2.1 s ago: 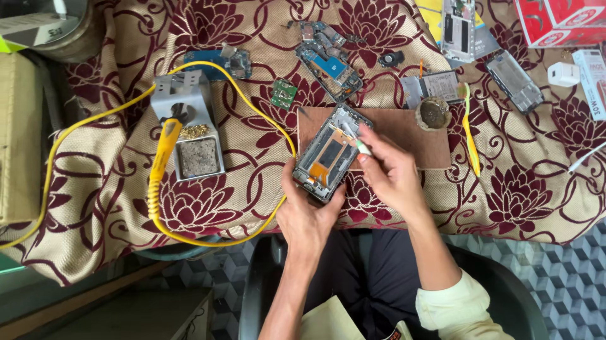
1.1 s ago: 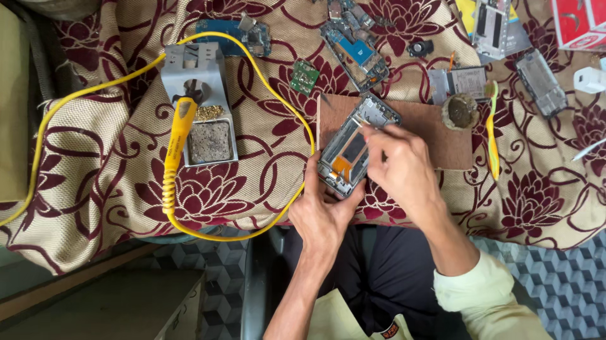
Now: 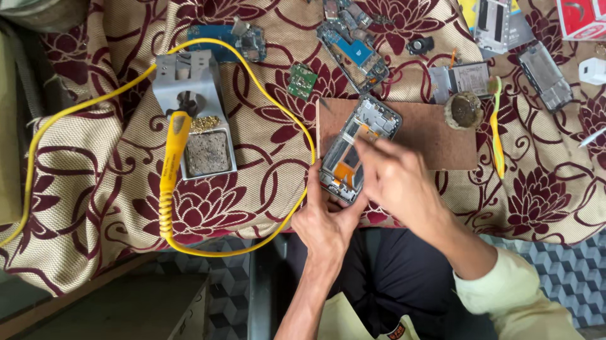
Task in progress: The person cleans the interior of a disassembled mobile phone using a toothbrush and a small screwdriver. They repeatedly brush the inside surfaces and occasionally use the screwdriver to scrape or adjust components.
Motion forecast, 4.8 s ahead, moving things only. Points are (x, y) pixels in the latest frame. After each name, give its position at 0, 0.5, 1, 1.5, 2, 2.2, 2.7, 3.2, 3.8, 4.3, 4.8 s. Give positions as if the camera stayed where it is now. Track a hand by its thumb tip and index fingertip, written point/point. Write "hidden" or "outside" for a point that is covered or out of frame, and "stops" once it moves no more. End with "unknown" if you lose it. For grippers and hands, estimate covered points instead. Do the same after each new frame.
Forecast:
small green-handled screwdriver: (354, 143) (349, 157) (351, 149) (343, 159) (336, 180) (345, 156) (335, 174) (354, 144) (354, 141) (344, 162) (335, 171)
right hand: (366, 164)/(354, 138) (363, 168)/(352, 141) (364, 174)/(355, 147) (363, 187)/(347, 160) (358, 193)/(346, 167) (363, 186)/(351, 159) (361, 193)/(348, 162) (369, 172)/(360, 148) (364, 171)/(355, 142) (361, 181)/(346, 152) (353, 190)/(344, 159)

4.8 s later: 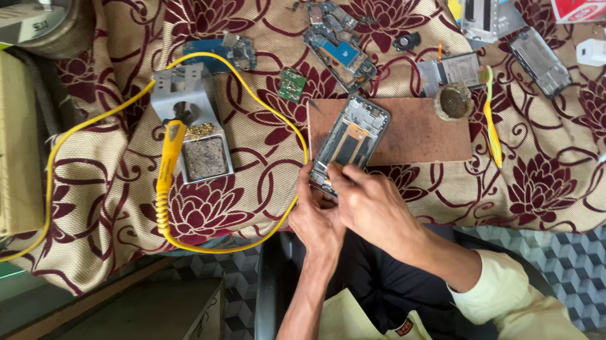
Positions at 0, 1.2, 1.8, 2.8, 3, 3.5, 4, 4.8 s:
small green-handled screwdriver: (326, 167) (328, 172) (326, 171) (331, 163) (336, 152) (328, 167) (341, 134) (440, 131)
left hand: (347, 187)/(308, 162) (347, 185)/(306, 164) (348, 184)/(306, 161) (351, 187)/(309, 161) (353, 189)/(307, 162) (351, 185)/(307, 160) (352, 191)/(309, 164) (363, 186)/(314, 160)
right hand: (344, 185)/(333, 155) (353, 194)/(333, 169) (349, 189)/(329, 165) (357, 189)/(338, 169) (356, 173)/(343, 150) (348, 190)/(336, 149) (361, 173)/(350, 139) (443, 138)/(448, 120)

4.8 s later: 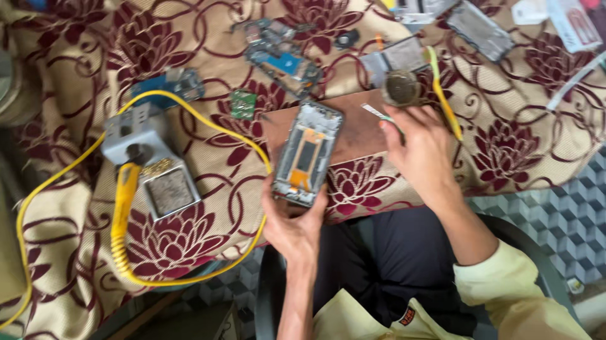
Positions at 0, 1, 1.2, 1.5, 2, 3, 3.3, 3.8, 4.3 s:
yellow toothbrush: (442, 95) (333, 143) (336, 147) (327, 157) (332, 149) (321, 189) (317, 185) (305, 141) (287, 150)
left hand: (324, 189)/(273, 174) (320, 180)/(264, 165) (322, 184)/(269, 170) (319, 182)/(270, 169) (322, 187)/(272, 175) (325, 186)/(273, 170) (325, 187)/(273, 170) (328, 188)/(270, 171) (324, 185)/(269, 167)
right hand: (388, 127)/(389, 109) (350, 152)/(341, 138) (350, 161)/(338, 151) (347, 174)/(334, 163) (356, 175)/(333, 155) (344, 195)/(313, 175) (342, 194)/(316, 178) (305, 162)/(304, 149) (307, 151)/(288, 144)

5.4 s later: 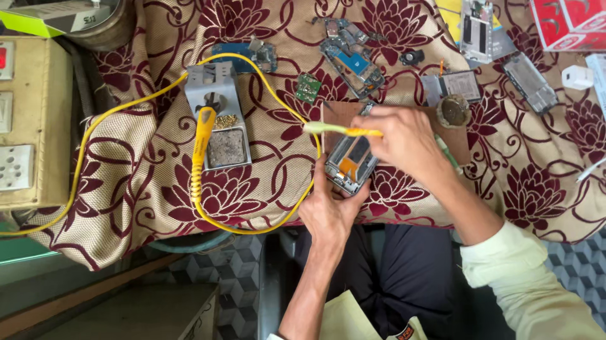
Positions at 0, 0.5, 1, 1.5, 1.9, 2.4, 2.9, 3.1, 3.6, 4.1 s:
opened phone frame with orange flex cable: (356, 151) (357, 151) (363, 145) (362, 144) (362, 144) (363, 145) (362, 145) (361, 145) (368, 150) (357, 153)
yellow toothbrush: (354, 131) (384, 121) (369, 166) (360, 174) (384, 152) (386, 145) (388, 141) (376, 158) (409, 132) (375, 127)
left hand: (366, 183)/(320, 154) (365, 181)/(320, 153) (368, 180)/(320, 152) (366, 182)/(319, 154) (366, 183)/(319, 154) (368, 183)/(321, 155) (366, 184)/(321, 156) (365, 184)/(320, 155) (360, 185)/(311, 146) (355, 176)/(297, 133)
right hand: (366, 138)/(345, 124) (375, 134)/(374, 117) (384, 173)/(375, 167) (380, 177)/(373, 169) (398, 174)/(390, 165) (400, 171)/(392, 164) (398, 166)/(386, 147) (397, 176)/(381, 159) (417, 138)/(410, 126) (380, 130)/(374, 122)

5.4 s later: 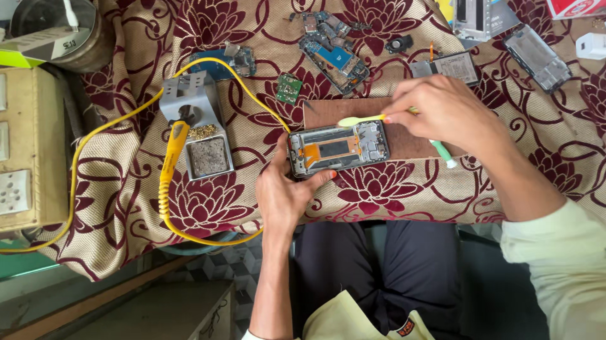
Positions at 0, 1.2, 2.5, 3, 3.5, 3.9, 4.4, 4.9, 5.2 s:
small green-handled screwdriver: (441, 151) (441, 151) (393, 141) (392, 142) (394, 139) (393, 143) (384, 151) (391, 147) (390, 151)
yellow toothbrush: (384, 117) (449, 116) (445, 132) stops
left hand: (334, 176)/(279, 133) (332, 181)/(280, 136) (347, 178)/(288, 152) (349, 181)/(293, 144) (346, 180)/(299, 149) (347, 179)/(300, 151) stops
right hand: (389, 119)/(384, 114) (461, 128)/(456, 116) (384, 135)/(382, 121) (383, 134)/(382, 122) (384, 133)/(383, 122) (382, 136)/(381, 124) (377, 138)/(375, 127) (381, 138)/(380, 127) (381, 140)/(380, 128)

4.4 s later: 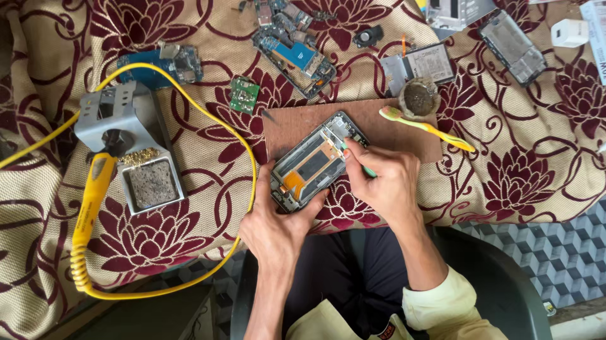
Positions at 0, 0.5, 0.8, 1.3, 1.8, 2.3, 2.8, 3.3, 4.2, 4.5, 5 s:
small green-handled screwdriver: (361, 162) (369, 156) (368, 160) (369, 160) (370, 162) (370, 152) (367, 156) (364, 161) (372, 164) (366, 164) (410, 123)
right hand: (353, 144)/(349, 131) (358, 143)/(356, 130) (357, 145)/(355, 131) (358, 147)/(357, 133) (359, 145)/(358, 134) (360, 141)/(361, 127) (356, 144)/(355, 132) (351, 145)/(350, 133) (356, 145)/(354, 133) (357, 147)/(353, 134) (430, 135)/(440, 121)

